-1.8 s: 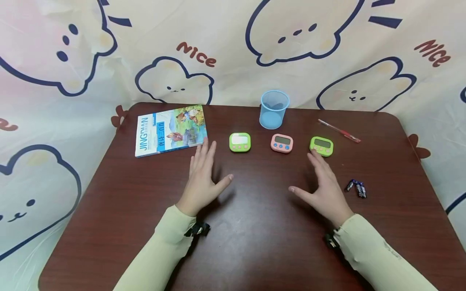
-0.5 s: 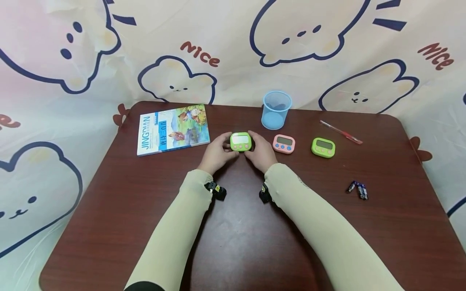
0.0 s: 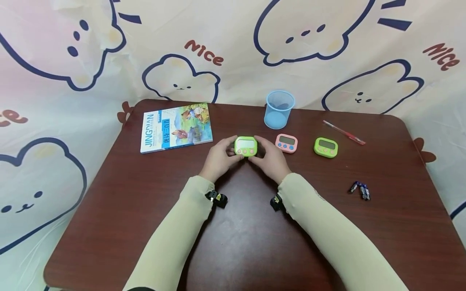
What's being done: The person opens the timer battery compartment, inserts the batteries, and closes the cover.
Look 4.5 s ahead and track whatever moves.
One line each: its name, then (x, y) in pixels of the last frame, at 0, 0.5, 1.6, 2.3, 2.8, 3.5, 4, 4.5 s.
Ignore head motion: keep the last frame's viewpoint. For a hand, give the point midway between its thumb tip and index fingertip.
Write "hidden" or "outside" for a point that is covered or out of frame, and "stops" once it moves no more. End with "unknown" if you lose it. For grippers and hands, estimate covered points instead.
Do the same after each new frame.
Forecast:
green digital timer: (245, 146) (265, 169) (288, 170) (277, 170) (279, 159) (284, 158) (285, 166) (280, 180)
green battery cover: hidden hidden hidden (275, 179) (283, 167) (293, 160) (293, 165) (287, 174)
left hand: (235, 146) (254, 168) (276, 169) (268, 169) (258, 158) (265, 167) (266, 165) (269, 176)
right hand: (247, 147) (267, 169) (279, 169) (276, 172) (288, 165) (282, 161) (284, 168) (281, 179)

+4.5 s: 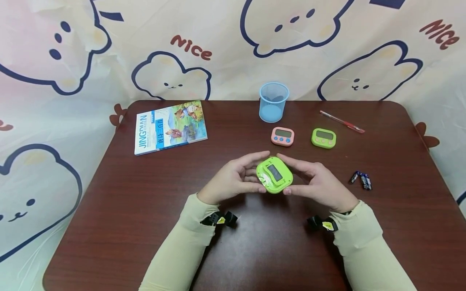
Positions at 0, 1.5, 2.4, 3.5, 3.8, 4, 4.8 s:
green digital timer: (274, 175) (270, 173) (268, 179) (258, 181) stops
green battery cover: (282, 168) (269, 163) (267, 171) (288, 174) (297, 180) (298, 183) (294, 182)
left hand: (263, 172) (264, 165) (264, 172) (248, 172) stops
right hand: (276, 173) (268, 164) (264, 172) (294, 171) (302, 179) (303, 181) (346, 180)

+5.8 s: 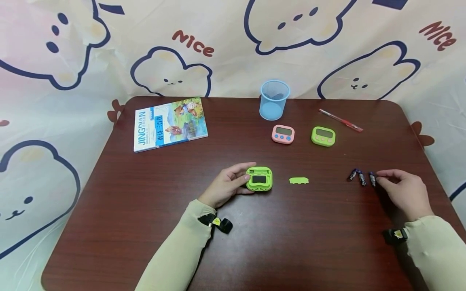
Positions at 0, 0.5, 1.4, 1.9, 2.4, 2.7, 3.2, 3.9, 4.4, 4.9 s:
green battery cover: (299, 180) (299, 180) (299, 180) (299, 180) (299, 180) (299, 180) (299, 180) (296, 180) (282, 171) (264, 170)
dark AAA battery: (373, 179) (381, 174) (291, 174) (260, 171) stops
right hand: (371, 176) (375, 175) (288, 176) (263, 171) (265, 172) (265, 173) (277, 167) (297, 182) (284, 172) (267, 170)

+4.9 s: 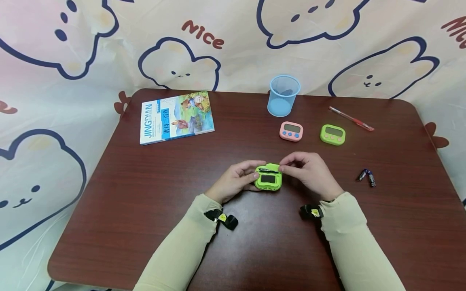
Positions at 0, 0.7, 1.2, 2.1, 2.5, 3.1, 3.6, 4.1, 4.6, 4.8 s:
green digital timer: (268, 179) (268, 179) (269, 180) (264, 175) (264, 175) (263, 170) (266, 168) (270, 169) (267, 168) (267, 166)
green battery cover: (273, 167) (266, 170) (266, 171) (264, 166) (265, 166) (264, 163) (266, 161) hidden hidden hidden
left hand: (259, 169) (259, 169) (259, 172) (257, 165) (257, 164) (254, 161) (253, 161) (256, 167) stops
right hand: (275, 167) (269, 169) (267, 172) (267, 168) (266, 169) (266, 168) (269, 168) stops

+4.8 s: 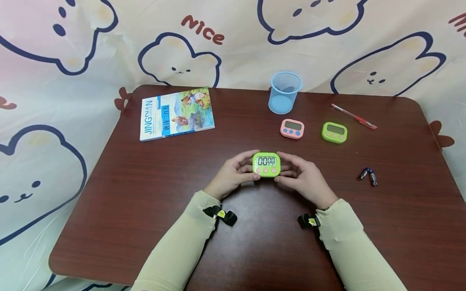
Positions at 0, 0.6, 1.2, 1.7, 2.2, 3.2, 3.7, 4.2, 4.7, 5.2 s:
green digital timer: (267, 164) (258, 150) (245, 125) stops
pink digital timer: (292, 129) (292, 129) (292, 129) (292, 129) (292, 129) (292, 129) (292, 129) (285, 148) (277, 174) (284, 178)
left hand: (255, 164) (249, 147) (235, 124) (233, 123) (233, 121) (278, 126) (280, 129) (273, 149) (265, 174) (271, 177)
right hand: (271, 167) (262, 149) (249, 123) (251, 127) (254, 130) (295, 128) (293, 129) (287, 149) (280, 175) (279, 178)

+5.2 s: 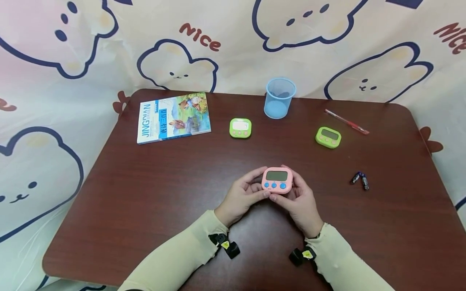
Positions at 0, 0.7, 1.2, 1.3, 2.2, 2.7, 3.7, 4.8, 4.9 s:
pink digital timer: (277, 180) (280, 183) (274, 184) (274, 185) (271, 181) (273, 175) (271, 184) (269, 188) (269, 187)
left hand: (265, 180) (268, 185) (265, 182) (265, 183) (261, 181) (256, 178) (263, 183) stops

